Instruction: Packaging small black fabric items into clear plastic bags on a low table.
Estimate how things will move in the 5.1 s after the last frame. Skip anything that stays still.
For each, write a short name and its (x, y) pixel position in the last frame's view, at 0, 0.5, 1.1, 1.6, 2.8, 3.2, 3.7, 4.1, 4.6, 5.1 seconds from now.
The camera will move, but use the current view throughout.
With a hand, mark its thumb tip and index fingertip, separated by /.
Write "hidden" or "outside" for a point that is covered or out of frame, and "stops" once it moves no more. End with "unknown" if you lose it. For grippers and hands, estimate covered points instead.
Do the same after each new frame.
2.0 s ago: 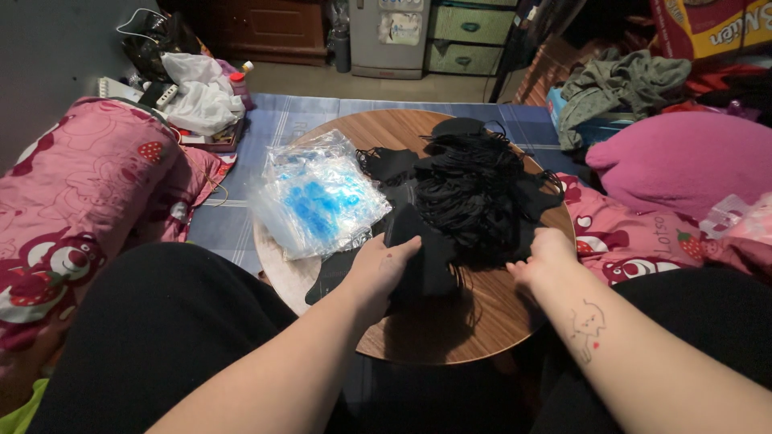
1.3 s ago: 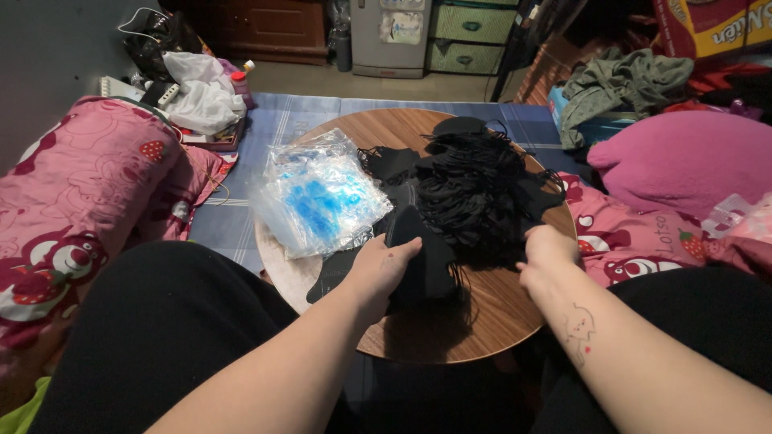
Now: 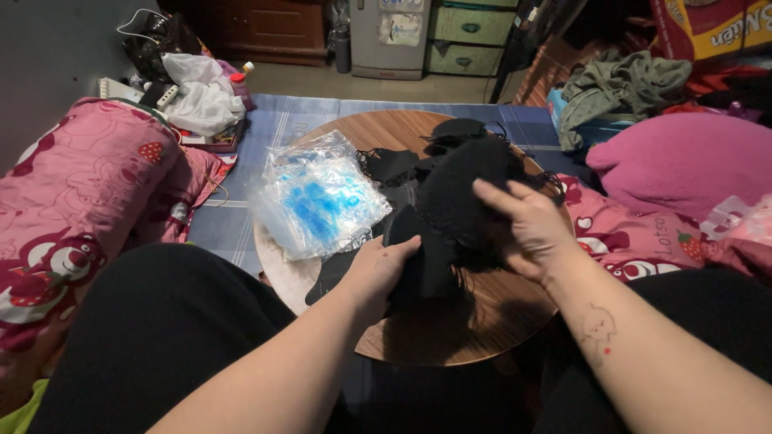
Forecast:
stack of black fabric masks: (420, 257) (415, 256) (434, 258) (429, 257) (435, 250) (437, 249) (436, 251) (438, 252) (441, 251) (409, 264)
single black fabric mask: (464, 193) (441, 253) (444, 259) (433, 257) hidden hidden hidden hidden hidden hidden
clear plastic bag: (321, 201) (321, 201) (321, 201) (321, 201) (321, 201) (319, 199) (320, 198) (320, 197) (321, 197) (369, 204)
left hand: (433, 236)/(428, 245) (407, 195)/(443, 239) (449, 209)/(447, 246) (457, 234)/(444, 254) (324, 237)/(322, 244) (320, 242)/(316, 247) (331, 228)/(322, 234) (327, 228)/(320, 235) (340, 226)/(336, 229) (378, 207)/(384, 213)
right hand: (475, 182)/(484, 181) (435, 246)/(441, 232) (433, 252)/(439, 238) (436, 249)/(447, 228) (436, 245)/(445, 246) (431, 243)/(441, 245) (430, 247)/(441, 249) (432, 247)/(442, 249) (434, 248)/(444, 250) (425, 272)/(434, 260)

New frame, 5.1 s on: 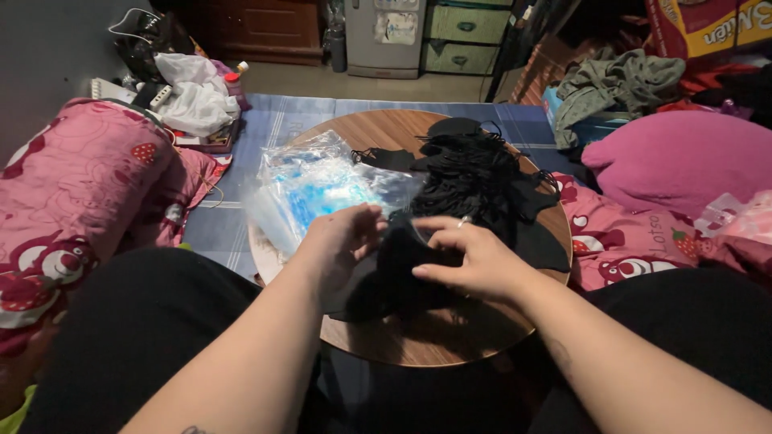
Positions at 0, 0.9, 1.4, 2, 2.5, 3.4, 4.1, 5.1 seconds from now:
stack of black fabric masks: (404, 265) (397, 282) (395, 283) (392, 283) (381, 282) (378, 298) (379, 286) (375, 290)
clear plastic bag: (362, 205) (411, 206) (416, 200) (431, 201) (416, 200) (403, 213) (396, 202) (391, 208)
left hand: (373, 207)/(379, 213) (426, 241)/(408, 199) (421, 227)/(392, 187) (403, 211)/(387, 208) (345, 206)/(355, 218) (374, 257)/(359, 266) (345, 234)/(344, 243) (352, 210)/(347, 223)
right hand: (420, 273)/(430, 260) (410, 294)/(406, 272) (405, 295)/(410, 275) (404, 298)/(402, 282) (406, 299)/(408, 284) (414, 310)/(408, 298) (420, 297)/(416, 281) (408, 299)/(412, 287)

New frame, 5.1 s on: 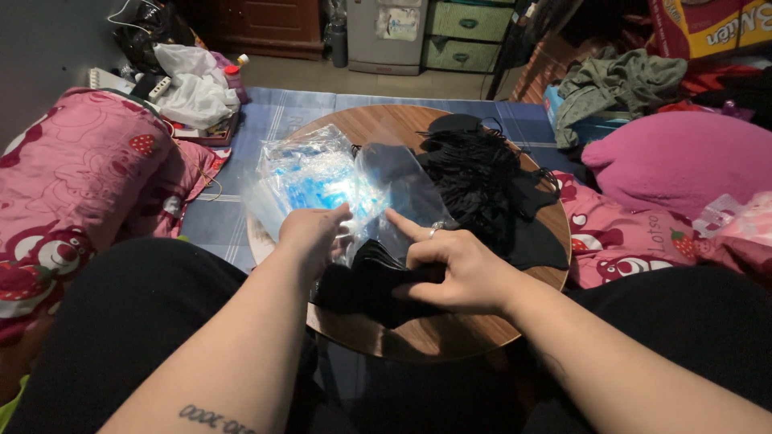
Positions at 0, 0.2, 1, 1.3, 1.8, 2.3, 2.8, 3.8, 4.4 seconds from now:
stack of black fabric masks: (374, 283) (376, 278) (421, 263) (430, 264) (441, 271) (438, 273) (441, 270) (428, 265) (426, 269)
clear plastic bag: (392, 199) (395, 191) (403, 178) (424, 182) (395, 216) (395, 207) (397, 234) (389, 247) (387, 248)
left hand: (352, 204)/(347, 217) (333, 202)/(341, 215) (372, 161)/(379, 179) (408, 192)/(397, 205) (408, 223)/(406, 234) (411, 195)/(406, 218) (418, 211)/(403, 228) (407, 246)/(407, 254) (409, 237)/(408, 244)
right hand: (407, 293)/(411, 281) (408, 286)/(410, 271) (415, 260)/(428, 252) (416, 263)/(432, 258) (430, 261)/(451, 255) (419, 266)/(440, 256) (425, 269)/(439, 264) (429, 247)/(412, 233) (428, 250)/(410, 236)

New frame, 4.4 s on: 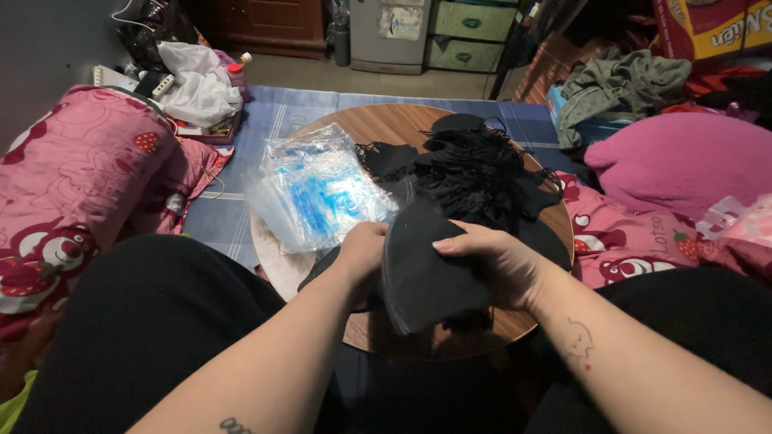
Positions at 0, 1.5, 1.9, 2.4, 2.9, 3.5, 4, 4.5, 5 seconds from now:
stack of black fabric masks: (429, 268) (433, 259) (436, 273) (446, 291) (440, 260) (442, 261) (440, 252) (446, 244) (448, 245)
clear plastic bag: (390, 247) (393, 241) (402, 232) (408, 215) (416, 222) (411, 223) (415, 204) (432, 198) (438, 203)
left hand: (412, 236)/(411, 243) (415, 212)/(413, 231) (398, 223)/(399, 233) (411, 220)/(413, 245) (419, 235)/(413, 251) (403, 226)/(396, 244) (415, 227)/(410, 236) (439, 239)/(421, 247) (445, 239)/(435, 248)
right hand: (431, 249)/(414, 235) (432, 247)/(424, 238) (431, 260)/(436, 257) (423, 274)/(432, 268) (435, 237)/(447, 243) (444, 244)/(453, 244) (440, 229)/(449, 234) (444, 220)/(459, 221) (446, 236)/(454, 220)

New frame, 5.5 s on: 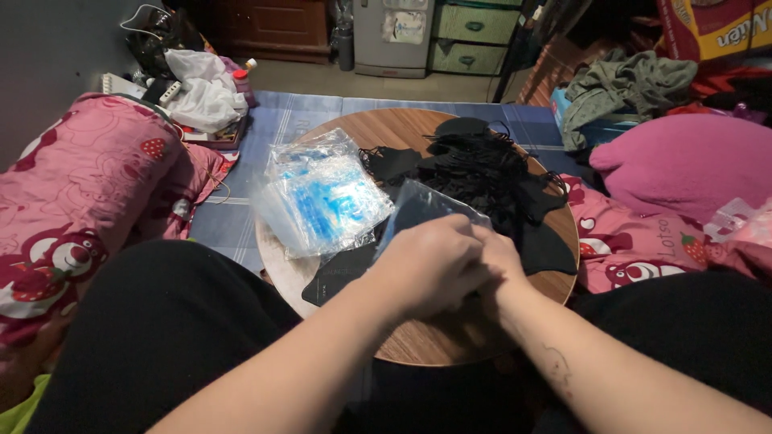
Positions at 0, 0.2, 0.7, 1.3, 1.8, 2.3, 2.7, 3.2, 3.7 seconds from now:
stack of black fabric masks: (428, 229) (423, 230) (432, 237) (429, 240) (420, 232) (422, 225) (417, 221) (411, 194) (444, 203)
clear plastic bag: (432, 217) (435, 218) (444, 232) (444, 235) (430, 225) (434, 218) (433, 213) (426, 185) (454, 197)
left hand: (483, 270)/(469, 268) (506, 273)/(495, 273) (406, 205)/(391, 219) (432, 218)/(420, 227) (415, 200)/(407, 215) (411, 195)/(402, 211) (398, 186)/(392, 202) (405, 179)/(406, 186) (395, 186)/(394, 190)
right hand: (446, 242)/(444, 238) (441, 234)/(444, 228) (421, 220)/(438, 215) (415, 223)/(431, 235) (463, 207)/(449, 210) (469, 205)/(493, 177) (460, 221)/(459, 215) (440, 230)/(438, 205) (494, 174)/(482, 178)

